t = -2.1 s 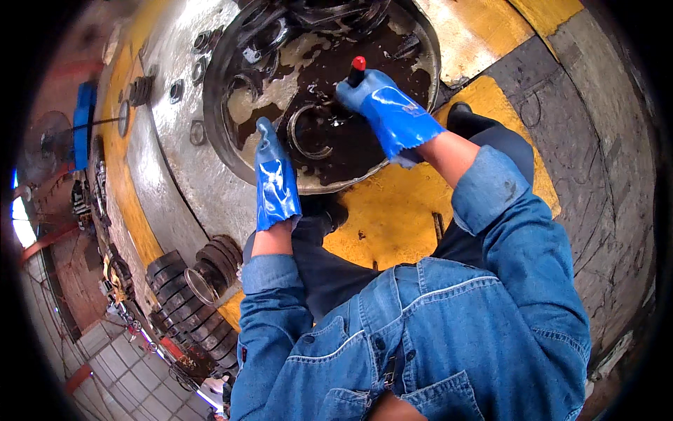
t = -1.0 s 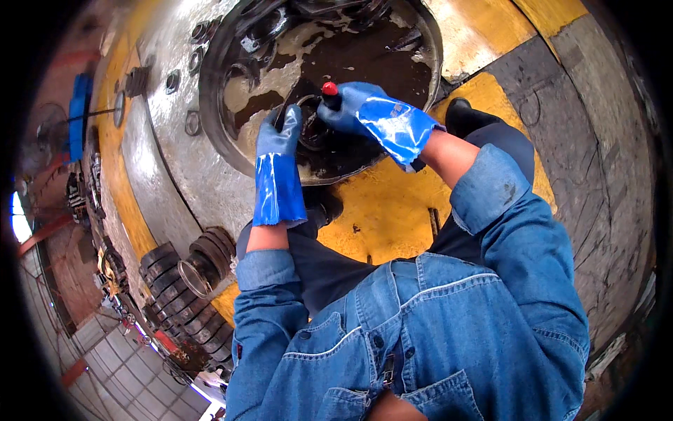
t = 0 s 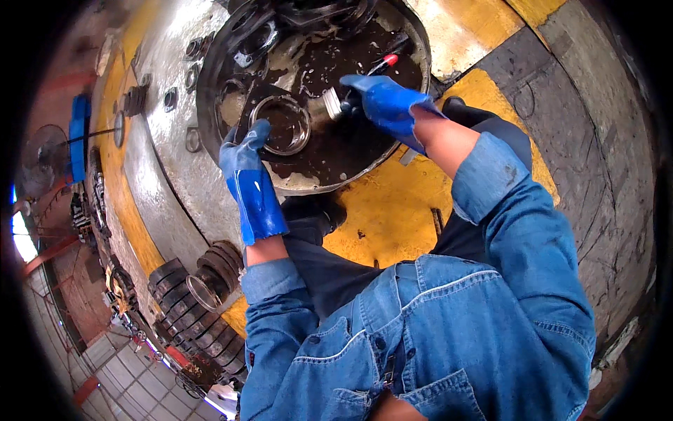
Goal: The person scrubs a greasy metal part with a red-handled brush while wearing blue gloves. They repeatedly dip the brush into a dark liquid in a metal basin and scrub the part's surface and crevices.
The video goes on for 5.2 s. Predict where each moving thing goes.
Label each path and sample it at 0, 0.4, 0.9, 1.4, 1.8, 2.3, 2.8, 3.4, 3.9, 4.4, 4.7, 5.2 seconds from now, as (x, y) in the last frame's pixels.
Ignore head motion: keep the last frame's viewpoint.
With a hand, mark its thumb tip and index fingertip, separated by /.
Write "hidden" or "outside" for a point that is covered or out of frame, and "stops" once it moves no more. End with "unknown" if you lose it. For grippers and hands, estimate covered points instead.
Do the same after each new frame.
red-tipped brush: (355, 88) (336, 108) (345, 69) (330, 90) (328, 91) (340, 100) (354, 67) (315, 91) (327, 80) (349, 143) (339, 132) (345, 74)
square metal flange with round collar: (280, 124) (273, 126) (324, 134) (306, 138) (312, 147) (329, 154) (310, 122) (308, 134) (307, 128) (310, 133) (308, 124) (313, 137)
left hand: (261, 124)/(248, 120) (256, 125)/(242, 124) (322, 144)/(317, 109) (306, 143)/(262, 128) (283, 132)/(296, 127) (324, 162)/(322, 142) (304, 131)/(288, 102) (301, 141)/(289, 117) (273, 126)/(292, 120) (265, 133)/(289, 121) (272, 127)/(299, 121) (267, 124)/(302, 126)
right hand: (346, 87)/(340, 90) (318, 119)/(318, 119) (325, 78)/(335, 83) (325, 97)/(334, 97) (326, 99)/(332, 98) (333, 110)/(340, 106) (337, 72)/(341, 77) (302, 97)/(311, 107) (309, 93)/(314, 90) (346, 145)/(344, 138) (325, 143)/(321, 141) (321, 79)/(329, 82)

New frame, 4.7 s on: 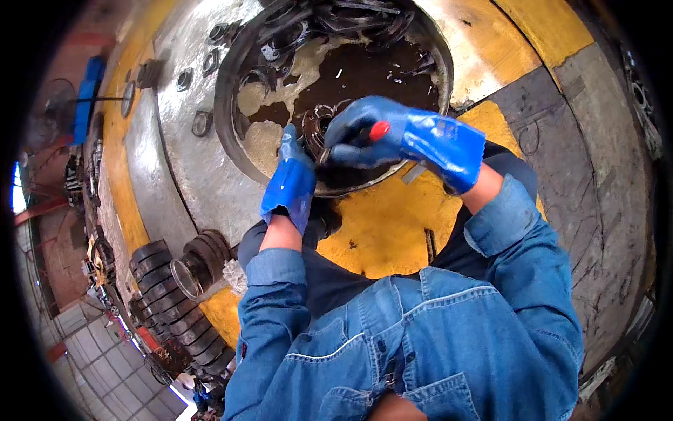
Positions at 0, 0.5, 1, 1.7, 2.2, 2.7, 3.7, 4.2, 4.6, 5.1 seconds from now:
red-tipped brush: (355, 140) (367, 85) (354, 88) (327, 133) (364, 132) (374, 90) (367, 88) (371, 100) (364, 93) (363, 88)
square metal flange with round collar: (320, 128) (325, 142) (320, 148) (314, 160) (319, 148) (303, 133) (305, 142) (299, 137) (302, 141) (315, 141)
left hand: (285, 125)/(312, 124) (284, 120)/(315, 129) (286, 125)/(307, 135) (282, 127)/(309, 125) (297, 129)/(310, 134) (269, 117)/(283, 115) (267, 122)/(290, 115) (265, 122)/(282, 114) (267, 125)/(282, 118) (288, 119)/(300, 122)
right hand: (341, 149)/(336, 146) (344, 87)/(350, 90) (337, 88)/(336, 96) (312, 140)/(313, 136) (360, 141)/(366, 138) (363, 90)/(359, 106) (351, 87)/(359, 95) (356, 96)/(357, 105) (349, 95)/(359, 100) (349, 94)/(348, 101)

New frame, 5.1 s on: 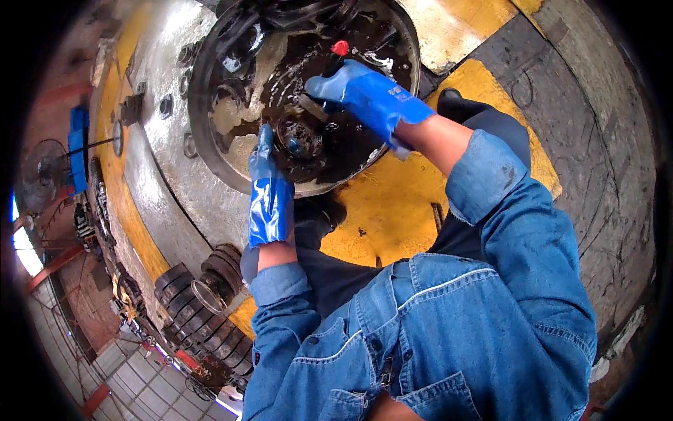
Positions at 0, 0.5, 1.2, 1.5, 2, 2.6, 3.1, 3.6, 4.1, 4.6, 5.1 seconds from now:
red-tipped brush: (326, 78) (322, 72) (326, 70) (330, 77) (324, 183) (342, 97) (333, 80) (310, 115) (376, 108) (387, 86) (386, 90)
square metal flange with round collar: (298, 139) (301, 139) (309, 140) (307, 139) (301, 138) (307, 141) (266, 131) (274, 146) (270, 145) (288, 155) (279, 161)
left hand: (265, 125)/(280, 124) (267, 128)/(280, 122) (274, 123)/(291, 122) (270, 125)/(289, 123) (266, 131)/(287, 130) (280, 125)/(296, 139) (236, 118)/(250, 124) (250, 128)/(258, 138) (239, 139)/(262, 149) (268, 142)/(276, 140) (265, 148)/(275, 142)
right hand: (312, 88)/(315, 94) (308, 79)/(317, 84) (307, 82)/(312, 80) (313, 84)/(324, 85) (323, 180)/(309, 176) (334, 110)/(339, 112) (315, 90)/(325, 91) (292, 127)/(303, 131) (356, 114)/(357, 111) (370, 96)/(374, 94) (368, 99)/(371, 96)

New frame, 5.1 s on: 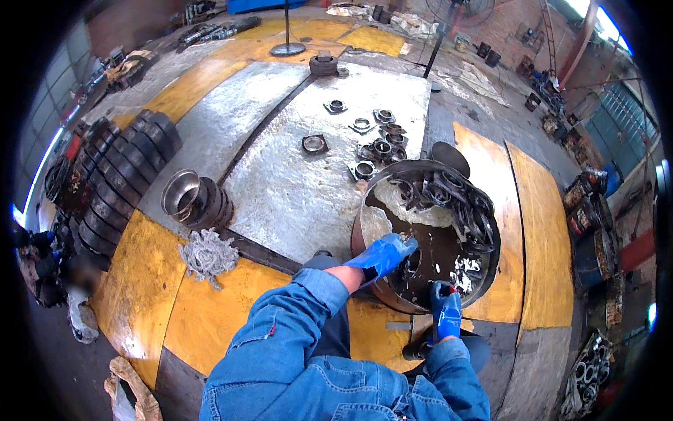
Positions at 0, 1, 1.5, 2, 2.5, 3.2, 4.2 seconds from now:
red-tipped brush: (447, 290) (439, 289) (436, 285) (435, 286) (435, 289) stops
square metal flange with round collar: (408, 258) (405, 261) (403, 230) (405, 218) (412, 264) (401, 155) (401, 155)
square metal flange with round collar: (403, 192) (403, 192) (403, 192) (403, 192) (403, 192) (403, 192) (397, 213)
left hand: (419, 248)/(407, 247) (408, 244)/(392, 242) (401, 204)/(399, 211) (388, 199)/(391, 208) (422, 244)/(411, 249) (409, 186)/(400, 177) (407, 192)/(398, 190)

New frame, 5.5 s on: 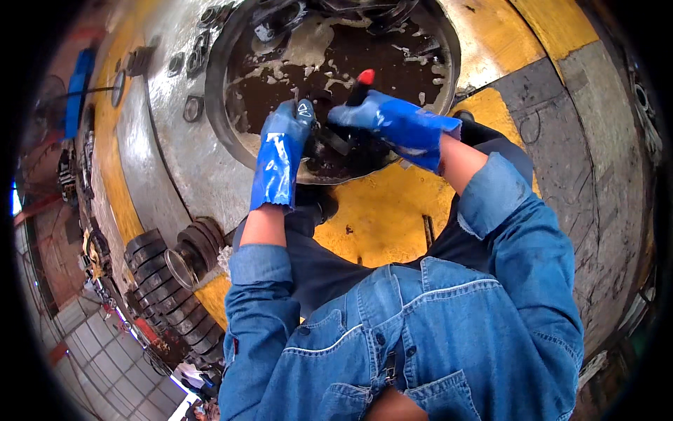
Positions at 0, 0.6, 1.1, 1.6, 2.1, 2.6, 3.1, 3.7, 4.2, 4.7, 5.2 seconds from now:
red-tipped brush: (350, 108) (343, 112) (356, 108) (367, 110) (347, 122) (353, 112) (369, 110) (349, 113) (352, 113) (336, 127) (349, 97)
left hand: (306, 102)/(300, 108) (317, 131)/(309, 124) (309, 107)/(303, 102) (322, 106)/(329, 100) (334, 115)/(329, 110) (326, 132)/(312, 115) (310, 94)/(307, 91) (320, 92)/(315, 100) (330, 110)/(323, 113) (331, 151)/(309, 126) (302, 105)/(294, 104)
right hand: (332, 93)/(329, 109) (338, 129)/(343, 122) (343, 120)/(342, 125) (358, 116)/(346, 122) (342, 140)/(348, 137) (345, 135)/(351, 133) (364, 114)/(351, 128) (338, 129)/(332, 127) (344, 139)/(344, 133) (340, 135)/(346, 128) (331, 108)/(332, 100)

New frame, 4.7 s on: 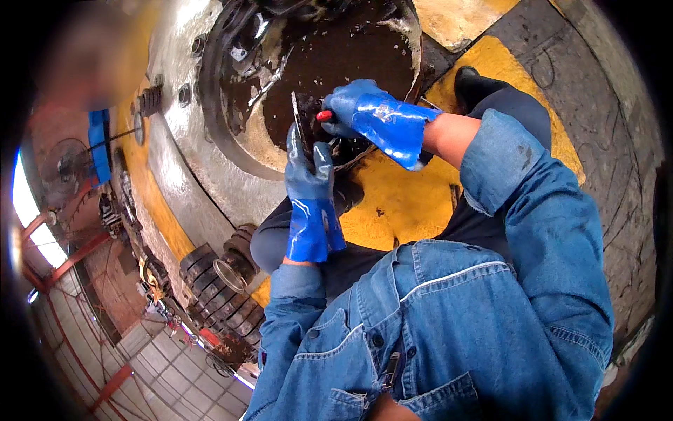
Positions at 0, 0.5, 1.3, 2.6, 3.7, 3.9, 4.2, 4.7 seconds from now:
red-tipped brush: (323, 119) (317, 90) (338, 61) (334, 94) (328, 89) (320, 126) (320, 92) (330, 97)
square metal flange with round collar: (309, 121) (309, 134) (308, 124) (294, 126) (298, 130) (304, 136) (308, 128) (309, 123)
left hand: (320, 143)/(296, 126) (279, 111)/(278, 110) (278, 107)/(286, 105) (260, 109)/(271, 113) (262, 111)/(273, 113) (267, 107)/(276, 111) (285, 101)/(287, 100) (288, 100)/(290, 101)
right hand: (328, 126)/(335, 117) (301, 106)/(305, 98) (322, 75)/(336, 85) (316, 103)/(329, 107) (319, 99)/(326, 98) (315, 120)/(297, 114) (318, 107)/(329, 102) (320, 118)/(332, 108)

